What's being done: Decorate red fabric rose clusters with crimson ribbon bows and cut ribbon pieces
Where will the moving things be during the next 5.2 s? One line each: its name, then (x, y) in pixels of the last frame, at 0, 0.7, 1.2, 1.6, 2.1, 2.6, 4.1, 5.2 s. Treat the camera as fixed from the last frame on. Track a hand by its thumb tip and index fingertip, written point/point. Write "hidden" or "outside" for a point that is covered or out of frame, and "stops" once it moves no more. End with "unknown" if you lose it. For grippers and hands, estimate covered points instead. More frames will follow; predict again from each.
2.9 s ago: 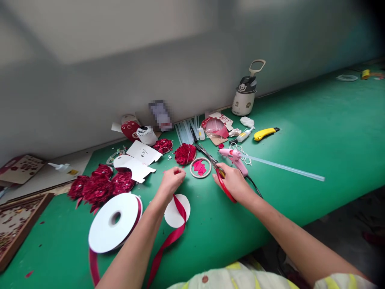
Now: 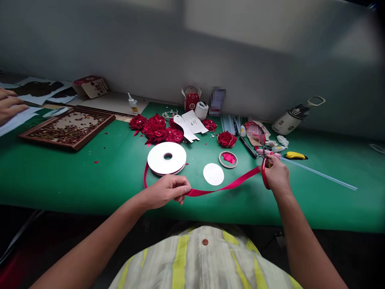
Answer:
red and yellow handled scissors: (265, 161) (241, 170) (290, 180) (285, 188) (285, 176) (268, 176) (263, 173) (252, 158)
long crimson ribbon: (223, 189) (201, 180) (214, 181) (212, 194) (225, 190) (211, 187) (235, 186) (239, 188)
left hand: (193, 188)/(189, 196) (180, 191)/(182, 186) (159, 180)/(166, 176) (158, 184)/(163, 181) (193, 198)/(193, 198) (250, 191)/(247, 196) (223, 190)/(218, 202) (247, 165)/(243, 167)
right hand: (263, 164)/(265, 155) (238, 181)/(234, 169) (283, 186)/(271, 169) (279, 193)/(266, 179) (280, 180)/(269, 171) (269, 173)/(257, 170) (260, 181)/(252, 172) (248, 163)/(244, 153)

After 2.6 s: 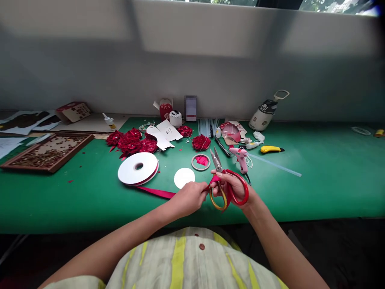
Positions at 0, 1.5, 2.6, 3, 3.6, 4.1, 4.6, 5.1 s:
red and yellow handled scissors: (221, 176) (220, 173) (211, 160) (212, 156) (221, 183) (217, 177) (219, 178) (220, 168)
long crimson ribbon: (165, 194) (193, 189) (196, 192) (190, 197) (191, 191) (192, 187) (193, 185) (187, 182)
left hand: (208, 193)/(207, 198) (182, 195)/(177, 208) (206, 168)/(205, 170) (200, 160)/(198, 165) (200, 163)/(202, 160) (199, 160)/(201, 159) (199, 160)/(201, 158) (196, 154)/(199, 153)
right hand: (219, 173)/(213, 171) (215, 182)/(211, 174) (207, 166)/(205, 156) (204, 159)/(206, 154) (213, 183)/(215, 186) (210, 178)/(210, 180) (210, 180)/(213, 182) (210, 169)/(212, 168)

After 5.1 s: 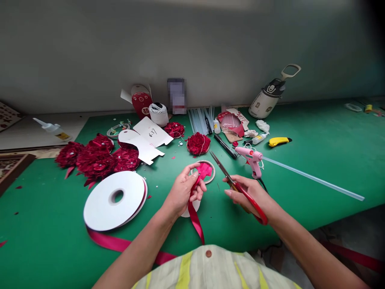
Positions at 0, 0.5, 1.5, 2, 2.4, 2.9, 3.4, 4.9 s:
red and yellow handled scissors: (236, 186) (212, 179) (227, 175) (231, 196) (231, 195) (233, 196) (222, 177) (234, 198)
long crimson ribbon: (195, 218) (197, 228) (194, 216) (194, 215) (194, 213) (194, 214) (197, 217) (191, 207)
left hand: (201, 172)/(202, 166) (205, 177)/(209, 171) (201, 177)/(199, 178) (204, 176)/(201, 179) (203, 178)/(202, 180) (205, 177)/(202, 181) (211, 181)/(209, 173) (205, 178)/(205, 185)
right hand: (224, 191)/(222, 184) (205, 189)/(201, 171) (216, 179)/(217, 172) (220, 202)/(223, 198) (222, 202)/(224, 197) (224, 202)/(226, 198) (213, 184)/(211, 172) (225, 206)/(226, 202)

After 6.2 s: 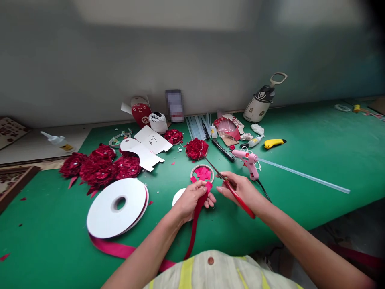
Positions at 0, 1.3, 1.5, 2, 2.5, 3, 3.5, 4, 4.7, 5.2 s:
red and yellow handled scissors: (227, 184) (212, 168) (227, 176) (239, 205) (234, 201) (232, 200) (233, 200) (237, 198) (233, 207) (227, 183)
long crimson ribbon: (195, 221) (187, 223) (184, 228) (186, 225) (187, 221) (186, 219) (187, 218) (181, 219) (184, 225) (187, 221)
left hand: (210, 186)/(210, 188) (208, 184)/(207, 188) (206, 183)/(206, 186) (206, 182)/(205, 187) (206, 183)/(206, 189) (205, 183)/(206, 188) (205, 183)/(205, 189) (196, 181)/(197, 181) (205, 187)/(207, 176) (209, 187)/(209, 173)
right hand: (218, 189)/(216, 180) (210, 172)/(207, 163) (219, 179)/(221, 172) (230, 210)/(232, 206) (225, 206)/(227, 203) (224, 207)/(226, 204) (224, 206)/(228, 205) (228, 204)/(229, 201) (225, 215)/(228, 213) (216, 188)/(215, 179)

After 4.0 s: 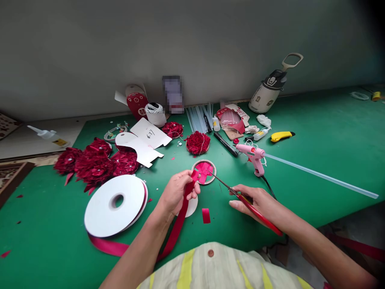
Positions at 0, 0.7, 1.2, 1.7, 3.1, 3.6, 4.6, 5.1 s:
red and yellow handled scissors: (241, 197) (236, 208) (230, 183) (216, 169) (235, 195) (233, 197) stops
long crimson ribbon: (180, 220) (183, 226) (187, 223) (180, 219) (190, 201) (192, 199) (192, 197) (184, 210)
left hand: (196, 179)/(197, 179) (206, 186)/(209, 173) (210, 188)/(211, 170) (208, 185)/(204, 191) (202, 176)/(202, 182) (204, 178)/(204, 183) (203, 178)/(203, 185) (195, 181)/(194, 180)
right hand: (231, 204)/(232, 200) (228, 217)/(230, 213) (218, 189)/(217, 178) (210, 176)/(206, 165) (228, 204)/(230, 200) (225, 205)/(226, 201) (223, 202)/(226, 200) (223, 197)/(225, 194)

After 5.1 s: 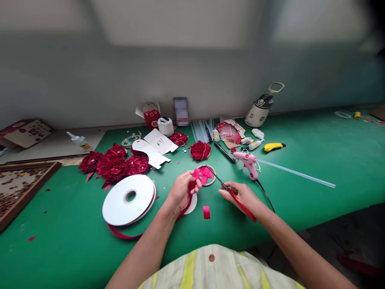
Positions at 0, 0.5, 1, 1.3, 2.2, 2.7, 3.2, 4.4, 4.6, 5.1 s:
red and yellow handled scissors: (229, 191) (237, 188) (235, 189) (235, 189) (235, 189) (235, 189) (235, 189) (237, 189) (238, 197) (240, 204)
long crimson ribbon: (188, 201) (177, 191) (169, 189) (169, 188) (169, 189) (176, 228) (182, 221) (178, 214) (178, 213) (180, 210)
small cut piece of crimson ribbon: (206, 212) (206, 212) (206, 212) (203, 205) (196, 185) hidden hidden hidden hidden hidden
white round disc: (189, 203) (189, 203) (189, 203) (189, 203) (189, 203) (177, 198) (165, 193) stops
left hand: (198, 177)/(197, 177) (178, 170)/(177, 165) (168, 167)/(167, 162) (168, 167)/(168, 163) (168, 167)/(169, 163) (190, 203)/(198, 196) (202, 194)/(206, 192) (201, 180)/(199, 182) (203, 179)/(202, 182) (203, 177)/(201, 183)
right hand: (221, 192)/(223, 192) (231, 191)/(237, 181) (212, 208)/(215, 203) (208, 212)/(207, 216) (195, 188)/(192, 187) unknown

